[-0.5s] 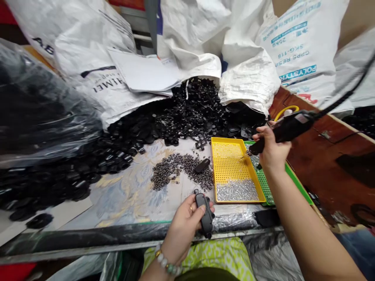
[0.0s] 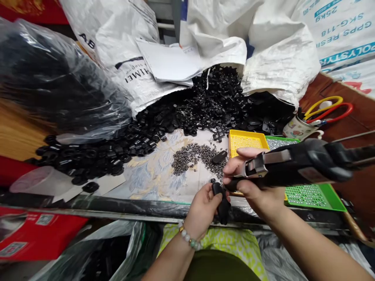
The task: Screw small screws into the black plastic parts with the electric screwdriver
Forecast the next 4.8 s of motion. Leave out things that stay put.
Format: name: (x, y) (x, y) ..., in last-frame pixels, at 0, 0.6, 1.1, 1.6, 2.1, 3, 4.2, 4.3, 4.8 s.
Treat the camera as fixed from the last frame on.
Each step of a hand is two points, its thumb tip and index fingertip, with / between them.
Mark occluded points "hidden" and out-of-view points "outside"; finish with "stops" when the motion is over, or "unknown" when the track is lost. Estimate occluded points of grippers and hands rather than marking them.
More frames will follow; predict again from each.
black electric screwdriver: (290, 165) (276, 169) (327, 131) (318, 137) (313, 132) (273, 161) (249, 164) (248, 165) (250, 162)
oblong black plastic part: (221, 201) (219, 203) (202, 191) (205, 188) (208, 188) (206, 191) stops
left hand: (224, 191)/(223, 189) (224, 193)/(223, 189) (203, 184)/(204, 177) (213, 189)/(206, 177) (217, 190)/(208, 176) (215, 194)/(210, 176) (211, 194)/(207, 174) (211, 194)/(206, 174) (209, 190)/(206, 175)
right hand: (238, 188)/(242, 155) (233, 190)/(237, 160) (305, 125)/(308, 123) (298, 131)/(303, 128) (290, 130)/(293, 130) (252, 177)/(246, 147) (228, 176)/(227, 150) stops

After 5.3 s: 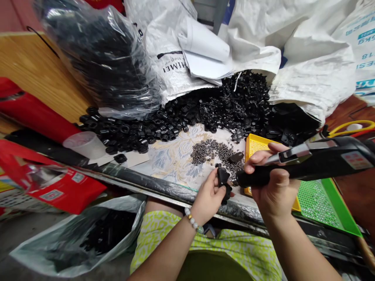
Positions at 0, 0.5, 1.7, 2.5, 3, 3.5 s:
black electric screwdriver: (302, 162) (296, 163) (329, 136) (328, 139) (329, 138) (336, 165)
right hand: (282, 170)/(276, 147) (266, 172)/(266, 149) (310, 134)/(311, 135) (309, 135)/(313, 135) (308, 136)/(312, 134) (321, 171)/(309, 145)

